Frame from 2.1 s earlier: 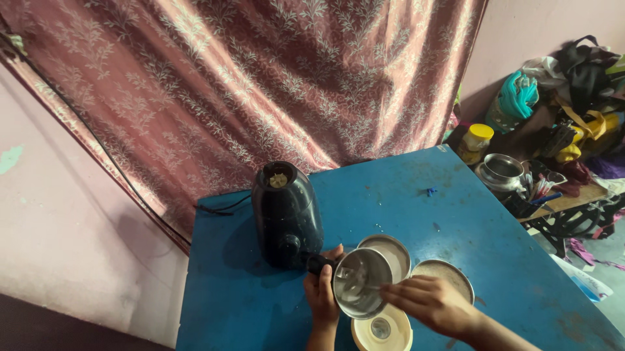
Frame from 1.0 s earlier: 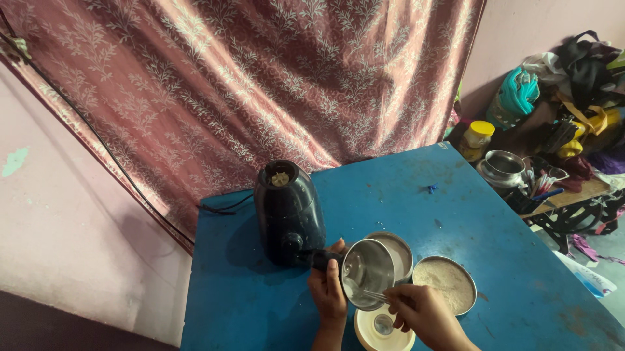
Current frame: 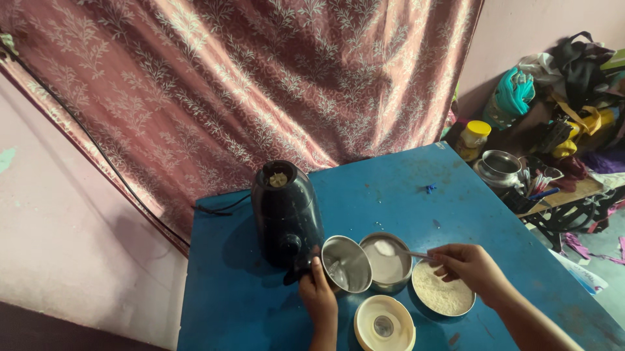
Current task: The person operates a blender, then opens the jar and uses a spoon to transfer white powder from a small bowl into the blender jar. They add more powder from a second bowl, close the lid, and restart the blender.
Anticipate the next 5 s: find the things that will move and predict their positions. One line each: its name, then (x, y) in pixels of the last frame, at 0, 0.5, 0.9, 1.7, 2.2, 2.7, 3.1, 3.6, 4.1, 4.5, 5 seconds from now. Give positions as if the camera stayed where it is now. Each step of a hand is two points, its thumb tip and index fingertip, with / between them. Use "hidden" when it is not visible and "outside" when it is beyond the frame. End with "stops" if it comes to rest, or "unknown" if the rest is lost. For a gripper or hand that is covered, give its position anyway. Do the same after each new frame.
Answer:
steel blender jar with black handle: (345, 264) (342, 273) (351, 278) (360, 280) (365, 280) (370, 278) (359, 255) (379, 244) (391, 249) (332, 273) (315, 273)
metal spoon: (410, 253) (386, 268) (359, 281) (363, 286) (382, 274) (381, 294) (418, 253) (421, 260) (425, 266) (409, 268) (401, 260)
left hand: (317, 258)/(319, 250) (307, 266)/(319, 256) (313, 265)/(328, 250) (321, 265)/(336, 250) (335, 264)/(343, 249) (339, 261)/(344, 246) (351, 247)/(343, 236) (406, 265)/(397, 239) (405, 281)/(413, 261) (300, 277)/(300, 263) (283, 285)/(293, 276)
right hand: (437, 257)/(430, 253) (417, 278)/(404, 264) (387, 299)/(372, 281) (390, 309)/(373, 288) (402, 290)/(388, 274) (401, 290)/(393, 289) (451, 257)/(442, 252) (436, 270)/(431, 262) (438, 276)/(434, 264) (427, 287)/(417, 272) (417, 272)/(410, 260)

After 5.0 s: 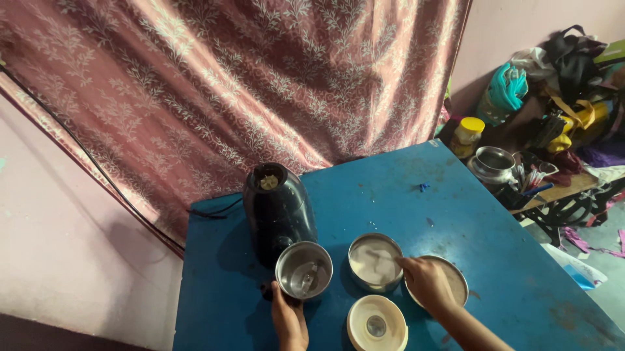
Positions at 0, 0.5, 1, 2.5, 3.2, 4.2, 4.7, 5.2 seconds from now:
metal spoon: (390, 257) (387, 240) (374, 243) (389, 260) (440, 252) (461, 247) (459, 238) (433, 213)
shallow steel bowl: (436, 284) (436, 284) (436, 284) (436, 284) (436, 284) (445, 276) (443, 269) (414, 255)
left hand: (272, 285)/(284, 275) (336, 295)/(341, 291) (356, 262)/(349, 254) (354, 265)/(353, 255) (366, 272)/(339, 258) (407, 264)/(409, 254) (410, 257)/(412, 248) (379, 244)/(378, 227)
right hand: (406, 268)/(398, 257) (398, 252)/(391, 240) (396, 246)/(381, 241) (404, 260)/(399, 256) (466, 272)/(461, 263) (479, 262)/(476, 256) (479, 259)/(478, 252) (459, 237)/(454, 228)

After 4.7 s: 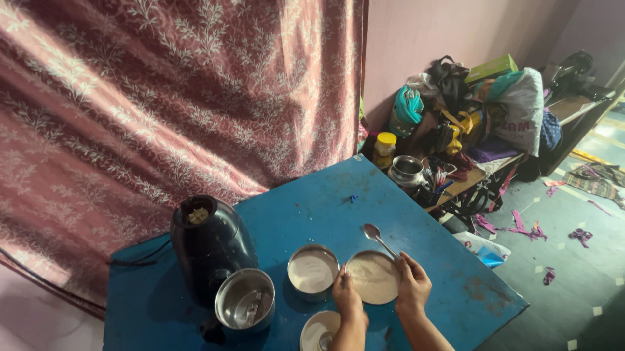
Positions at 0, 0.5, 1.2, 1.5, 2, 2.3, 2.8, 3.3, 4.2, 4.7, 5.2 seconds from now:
metal spoon: (385, 245) (355, 226) (219, 272) (212, 276) (200, 290) (226, 291) (242, 301) (255, 293) (231, 283) (245, 293) (247, 288)
shallow steel bowl: (373, 277) (341, 268) (189, 299) (179, 305) (199, 303) (195, 303) (198, 302) (185, 304) (190, 306) (192, 304) (185, 303)
left hand: (346, 272)/(347, 263) (309, 266)/(307, 250) (149, 313)/(156, 292) (140, 318)/(150, 297) (162, 311)/(172, 293) (162, 312)/(168, 294) (167, 312)/(168, 297) (156, 317)/(157, 298) (159, 320)/(159, 302) (162, 316)/(160, 302) (154, 319)/(152, 304)
right hand: (404, 260)/(403, 254) (379, 244)/(375, 236) (248, 275)/(238, 268) (239, 281)/(231, 273) (226, 291)/(215, 285) (252, 290)/(244, 283) (265, 301)/(263, 295) (277, 289)/(274, 286) (248, 277)/(245, 272) (258, 284)/(256, 283) (272, 275)/(265, 271)

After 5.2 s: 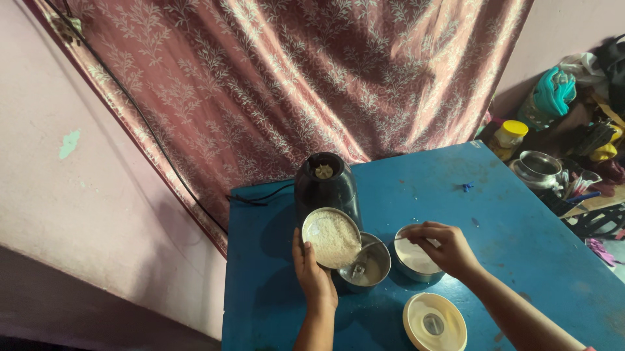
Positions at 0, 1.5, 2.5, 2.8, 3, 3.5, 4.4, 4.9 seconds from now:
metal spoon: (383, 242) (384, 243) (372, 245) (378, 242) (385, 246) (362, 209) (377, 233) (378, 247)
shallow steel bowl: (331, 238) (326, 235) (337, 239) (327, 235) (323, 233) (345, 239) (341, 236) (340, 236)
left hand: (305, 243)/(297, 229) (301, 240)/(294, 226) (309, 240)/(306, 229) (304, 236)/(296, 223) (299, 236)/(291, 222) (312, 240)/(313, 227) (315, 235)/(310, 220) (315, 235)/(310, 222)
right hand: (411, 238)/(404, 232) (413, 234)/(403, 230) (385, 237)/(379, 237) (396, 234)/(388, 233) (408, 234)/(400, 232) (383, 215)/(371, 206) (402, 225)/(394, 221) (393, 236)/(388, 237)

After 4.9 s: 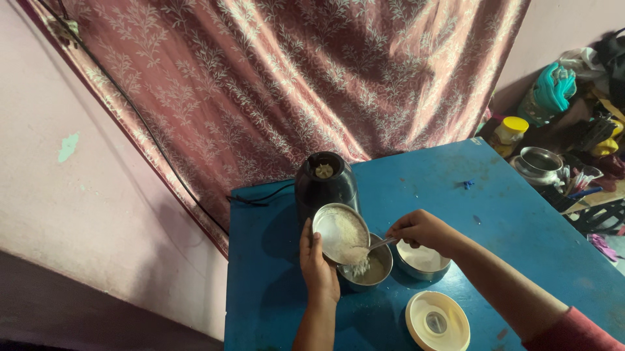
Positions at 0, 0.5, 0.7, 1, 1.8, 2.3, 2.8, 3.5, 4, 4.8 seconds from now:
metal spoon: (378, 245) (383, 235) (395, 224) (457, 263) (528, 261) (501, 260) stops
shallow steel bowl: (340, 234) (310, 237) (342, 243) (438, 261) (504, 268) (488, 265) stops
cream plastic blender lid: (436, 323) (436, 323) (436, 323) (436, 323) (436, 323) (436, 323) (441, 311) (367, 256) (366, 258) (367, 264)
left hand: (315, 234)/(310, 220) (282, 245)/(278, 233) (311, 247)/(312, 232) (398, 252)/(404, 238) (504, 269)/(462, 255) (464, 299)/(457, 279) (429, 317)/(410, 286) (367, 285)/(336, 240) (365, 290)/(349, 241) (363, 299)/(347, 242)
right hand: (393, 233)/(388, 235) (411, 237)/(401, 228) (425, 235)/(419, 227) (476, 252)/(484, 236) (527, 269)/(533, 254) (517, 300)/(518, 283) (470, 302)/(463, 295) (395, 279)/(389, 263) (387, 285)/(356, 233) (391, 292)/(355, 240)

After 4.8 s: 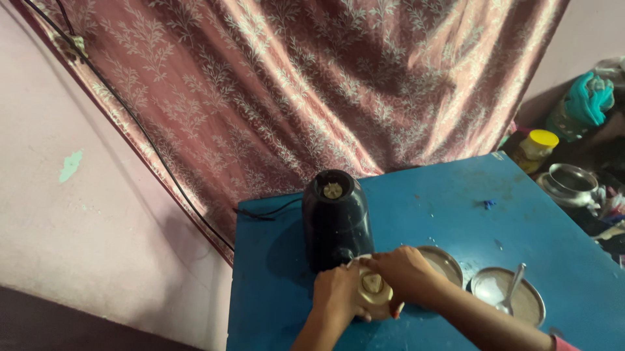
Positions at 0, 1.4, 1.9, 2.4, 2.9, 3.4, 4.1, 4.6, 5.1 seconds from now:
steel blender jar with black handle: (374, 293) (356, 233) (331, 156) (334, 165) (337, 165) (332, 168) stops
cream plastic blender lid: (373, 286) (355, 214) (326, 136) (330, 145) (335, 145) (332, 148) (330, 144) stops
left hand: (368, 323)/(353, 260) (365, 268)/(331, 210) (344, 177)/(307, 134) (345, 188)/(304, 153) (342, 191)/(319, 162) (367, 248)/(344, 263) (357, 253)/(339, 248) (339, 245)/(338, 246) (341, 248)/(338, 247)
right hand: (398, 317)/(361, 259) (390, 237)/(386, 197) (361, 146)/(346, 118) (360, 162)/(339, 141) (361, 175)/(354, 140) (354, 170)/(316, 130) (350, 159)/(304, 137) stops

